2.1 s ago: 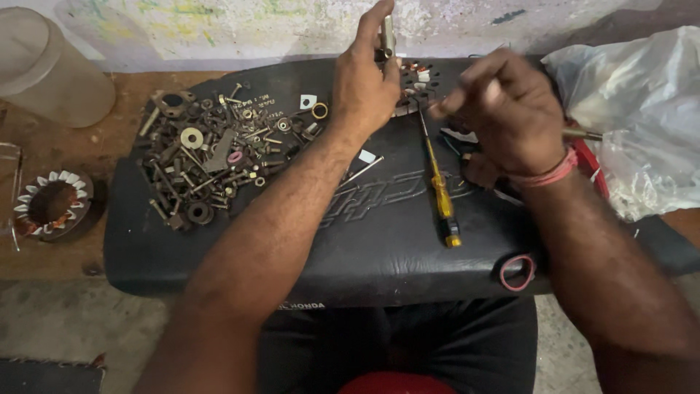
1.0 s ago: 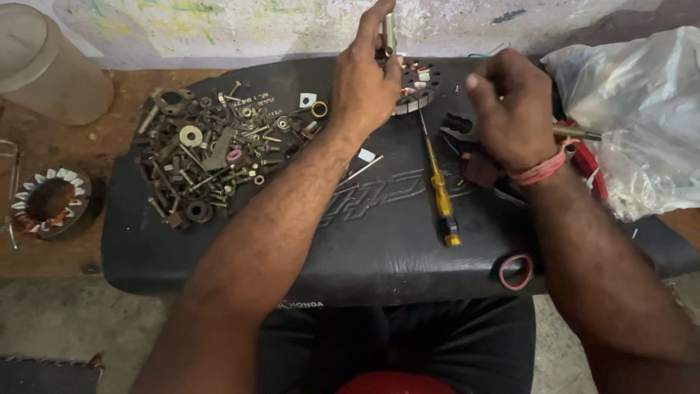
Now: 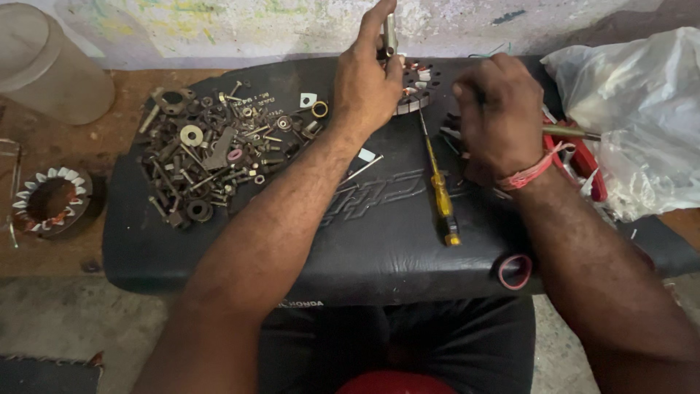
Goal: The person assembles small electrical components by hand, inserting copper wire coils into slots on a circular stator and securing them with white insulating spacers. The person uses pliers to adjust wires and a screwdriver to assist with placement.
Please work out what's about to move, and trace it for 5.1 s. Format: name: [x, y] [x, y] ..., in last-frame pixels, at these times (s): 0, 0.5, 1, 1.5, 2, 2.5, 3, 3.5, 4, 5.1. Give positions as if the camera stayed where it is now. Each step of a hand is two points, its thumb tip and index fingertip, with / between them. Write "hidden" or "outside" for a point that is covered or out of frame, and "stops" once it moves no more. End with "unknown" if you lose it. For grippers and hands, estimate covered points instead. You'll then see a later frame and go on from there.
right hand: [458, 89]/[466, 89] [448, 111]/[443, 107] [466, 128]/[464, 137] [452, 113]/[456, 127] [452, 111]/[453, 85] [496, 63]/[485, 90] [505, 58]/[499, 67] [439, 120]/[452, 79] [450, 92]/[463, 91] [490, 124]/[489, 129]

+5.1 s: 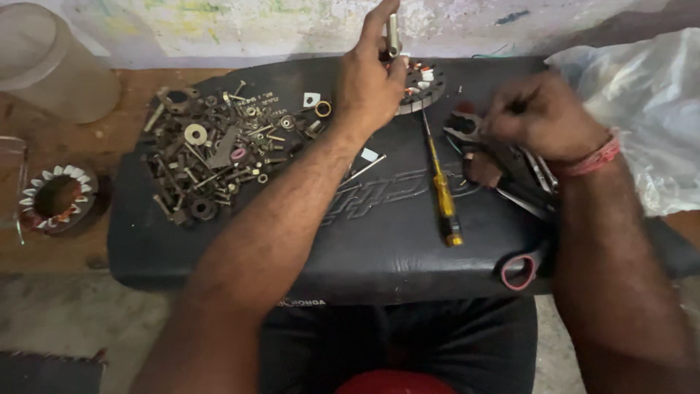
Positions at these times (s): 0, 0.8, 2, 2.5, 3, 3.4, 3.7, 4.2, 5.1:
left hand: [402, 59]/[391, 2] [402, 59]/[392, 0] [405, 59]/outside [398, 51]/[385, 0] [403, 49]/[386, 42] [401, 52]/[387, 43] [403, 50]/[388, 41] [400, 53]/[385, 46] [401, 51]/[388, 41]
right hand: [494, 124]/[492, 129] [449, 111]/[453, 90] [461, 96]/[469, 98] [443, 130]/[441, 129] [441, 123]/[436, 112] [478, 84]/[468, 85] [492, 74]/[474, 68] [501, 55]/[494, 62] [495, 66]/[483, 79]

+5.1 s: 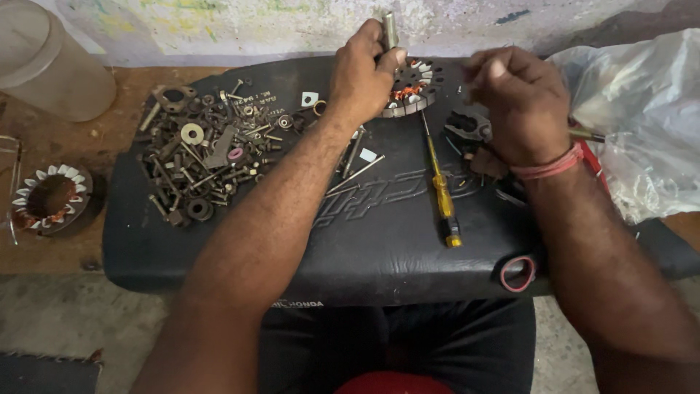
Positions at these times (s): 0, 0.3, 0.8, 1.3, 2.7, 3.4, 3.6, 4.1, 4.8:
right hand: [497, 66]/[485, 79] [472, 72]/[475, 84] [441, 117]/[444, 117] [500, 61]/[490, 72] [438, 135]/[445, 116] [484, 60]/[482, 73] [439, 130]/[448, 111] [448, 94]/[458, 101] [429, 139]/[433, 119]

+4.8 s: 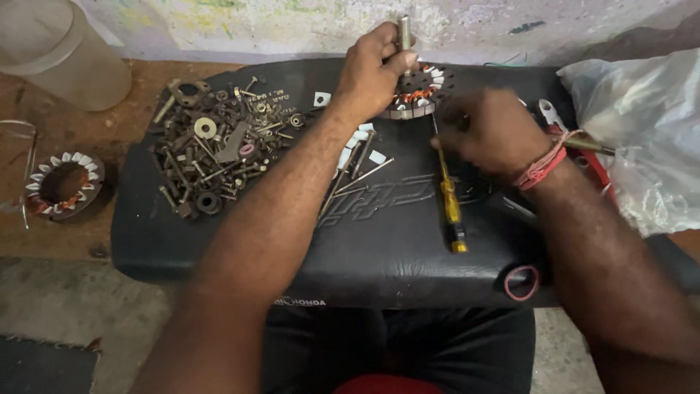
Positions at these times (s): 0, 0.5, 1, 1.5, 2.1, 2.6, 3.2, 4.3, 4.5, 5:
stator with metal shaft: [411, 86] [415, 88] [419, 87] [418, 87] [417, 86] [417, 87] [416, 86] [426, 85] stops
left hand: [410, 57]/[407, 45] [411, 59]/[411, 44] [411, 56]/[405, 41] [412, 58]/[401, 32] [414, 60]/[401, 54] [417, 60]/[405, 52] [412, 61]/[401, 55] [477, 102]/[479, 64] [458, 103]/[468, 63] [462, 82]/[449, 76]
right hand: [438, 142]/[442, 123] [478, 64]/[485, 65] [597, 20]/[571, 39] [455, 146]/[459, 137] [495, 57]/[473, 60] [478, 115]/[460, 110] [459, 142]/[467, 131] [523, 99]/[467, 90] [504, 128]/[453, 91] [518, 119]/[471, 58]

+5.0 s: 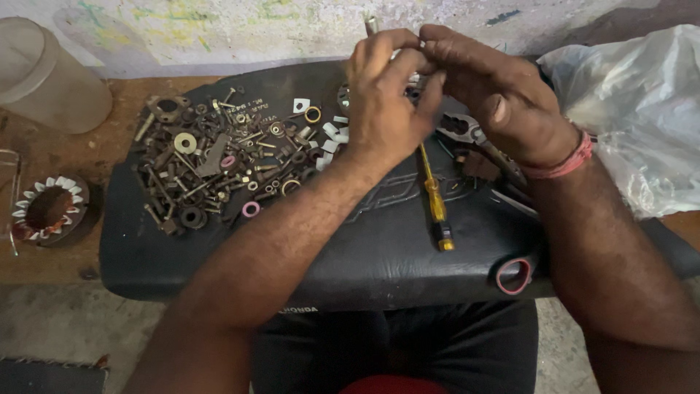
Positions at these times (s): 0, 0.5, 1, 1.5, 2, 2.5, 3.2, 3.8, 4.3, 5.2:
thin copper wire: [448, 57] [440, 68] [443, 67] [458, 67] [455, 66] [446, 63] [441, 77] [434, 80] [459, 84] [444, 84]
left hand: [439, 77]/[425, 72] [420, 79]/[412, 68] [426, 73]/[417, 72] [462, 110]/[472, 35] [450, 82]/[459, 67] [431, 67]/[428, 61] [429, 83]/[444, 31] [426, 68]/[424, 62] [450, 105]/[452, 84] [437, 94]/[448, 68]
right hand: [492, 116]/[441, 54] [456, 139]/[419, 63] [469, 63]/[464, 59] [466, 72]/[474, 77] [453, 89]/[448, 85] [463, 85]/[474, 32] [455, 77]/[453, 71] [441, 111]/[444, 57] [464, 62]/[467, 62] [442, 83]/[457, 78]

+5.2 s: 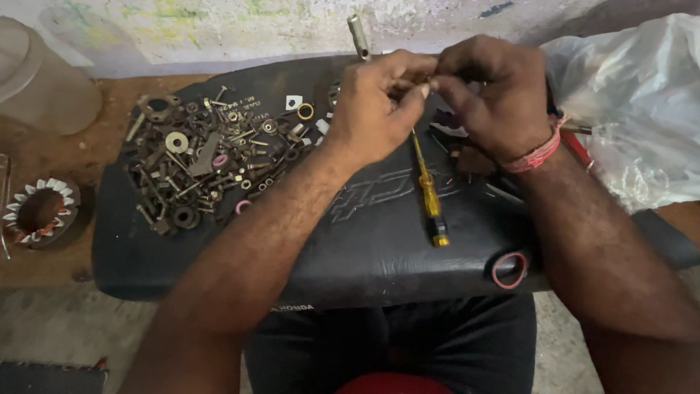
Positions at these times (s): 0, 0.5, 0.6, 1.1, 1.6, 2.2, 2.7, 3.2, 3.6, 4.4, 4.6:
thin copper wire: [431, 79] [449, 71] [447, 78] [424, 71] [445, 67] [433, 74] [438, 71] [444, 69] [435, 74] [439, 80] [442, 84]
left hand: [424, 89]/[434, 62] [435, 111]/[443, 83] [437, 100]/[443, 77] [424, 82]/[412, 52] [441, 112]/[446, 62] [424, 77]/[420, 81] [426, 80]/[432, 64] [443, 85]/[445, 75] [430, 82]/[420, 68] [446, 93]/[446, 58] [433, 84]/[434, 72]
right hand: [428, 78]/[443, 72] [456, 66]/[460, 61] [452, 74]/[456, 70] [433, 103]/[421, 70] [443, 71]/[451, 72] [426, 118]/[434, 55] [436, 78]/[435, 63] [442, 71]/[442, 67] [442, 74]/[442, 68] [450, 76]/[454, 80] [452, 85]/[449, 79]

